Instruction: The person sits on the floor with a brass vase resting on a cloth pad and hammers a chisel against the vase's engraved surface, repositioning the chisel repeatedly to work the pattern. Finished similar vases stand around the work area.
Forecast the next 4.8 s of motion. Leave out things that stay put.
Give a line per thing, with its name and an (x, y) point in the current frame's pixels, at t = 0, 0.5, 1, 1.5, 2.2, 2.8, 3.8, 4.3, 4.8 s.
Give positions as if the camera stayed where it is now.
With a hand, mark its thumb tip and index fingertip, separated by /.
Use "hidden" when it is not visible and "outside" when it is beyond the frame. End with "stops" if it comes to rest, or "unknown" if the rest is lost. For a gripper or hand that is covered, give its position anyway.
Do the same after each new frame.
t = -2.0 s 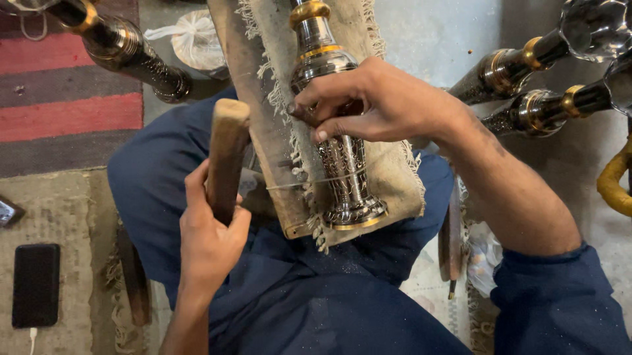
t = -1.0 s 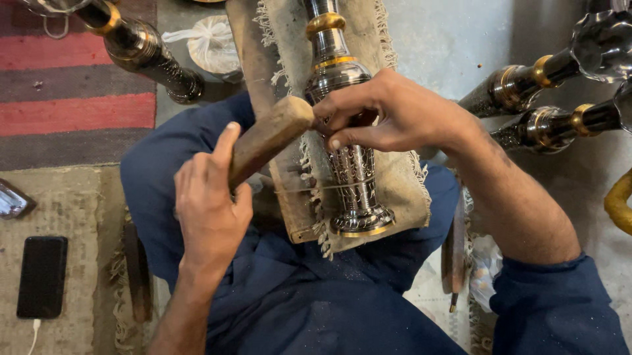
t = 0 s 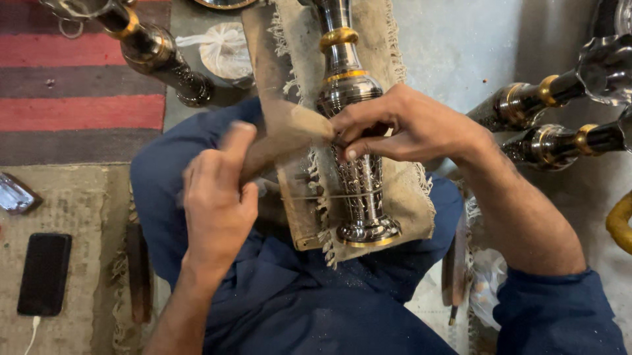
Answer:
wooden mallet stick: (255, 158) (243, 158) (262, 165) (236, 159) (236, 150) (220, 152) (208, 156) (258, 153) (201, 166)
small metal chisel: (338, 138) (336, 136) (334, 134) (328, 124) (325, 126) (328, 130) (331, 136) (329, 130) (392, 99)
left hand: (245, 177)/(225, 128) (247, 180)/(238, 125) (254, 189)/(245, 136) (260, 192)/(231, 146) (255, 182)/(234, 128) (245, 179)/(221, 127) (241, 176)/(226, 124) (253, 182)/(227, 133) (246, 199)/(219, 161)
right hand: (350, 157)/(327, 129) (355, 154)/(332, 128) (349, 152)/(328, 124) (344, 145)/(327, 113) (341, 149)/(320, 116) (346, 150)/(322, 120) (350, 152)/(325, 125) (339, 148)/(322, 117) (381, 120)/(379, 93)

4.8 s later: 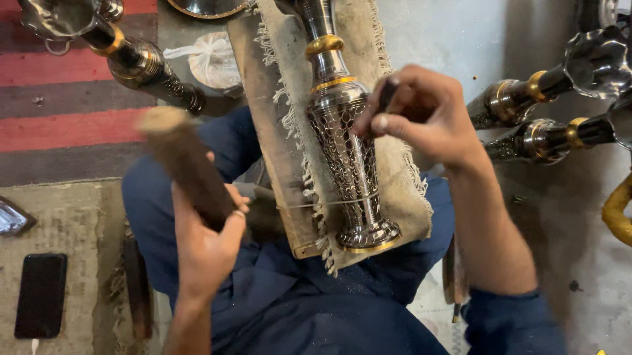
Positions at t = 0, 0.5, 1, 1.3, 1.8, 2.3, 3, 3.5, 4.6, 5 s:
wooden mallet stick: (196, 177) (230, 160) (241, 105) (253, 100) (245, 110) (244, 81) (243, 113) (247, 70) (233, 211) (233, 211)
small metal chisel: (383, 102) (356, 122) (351, 124) (349, 125) (346, 132) (344, 130) (343, 130) (351, 127) (435, 135) (455, 159)
left hand: (242, 208)/(214, 171) (248, 205)/(230, 164) (228, 163)/(217, 85) (228, 152)/(245, 70) (220, 137)/(245, 69) (224, 137)/(242, 58) (214, 136)/(252, 71) (224, 137)/(237, 49) (379, 252)/(397, 234) (400, 249)/(413, 240)
right hand: (373, 122)/(370, 96) (352, 143)/(348, 102) (349, 147)/(351, 104) (348, 150)/(347, 109) (346, 152)/(347, 114) (344, 152)/(340, 115) (343, 150)/(342, 115) (348, 151)/(346, 114) (432, 139)/(445, 116) (448, 159)/(465, 140)

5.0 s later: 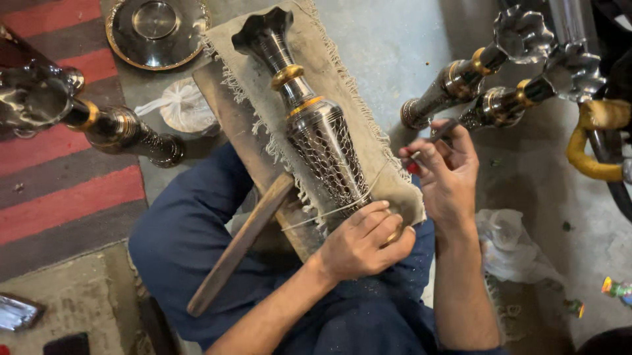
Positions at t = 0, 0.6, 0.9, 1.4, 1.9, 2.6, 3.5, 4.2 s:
wooden mallet stick: (240, 244) (253, 240) (244, 183) (244, 106) (246, 99) (219, 109) (240, 94) (245, 111)
small metal chisel: (429, 142) (353, 141) (359, 138) (358, 138) (361, 135) (359, 139) (358, 138) (359, 127)
left hand: (402, 236)/(412, 226) (260, 257)/(251, 228) (251, 214)/(241, 177) (216, 133)/(245, 71) (232, 144)/(242, 66) (234, 130)/(255, 63) (228, 118)/(249, 61) (237, 158)/(233, 98)
right hand: (423, 144)/(433, 123) (351, 155)/(350, 120) (353, 151)/(357, 121) (352, 151)/(357, 122) (352, 149)/(360, 120) (353, 151)/(361, 118) (352, 152)/(358, 122) (354, 144)/(357, 110)

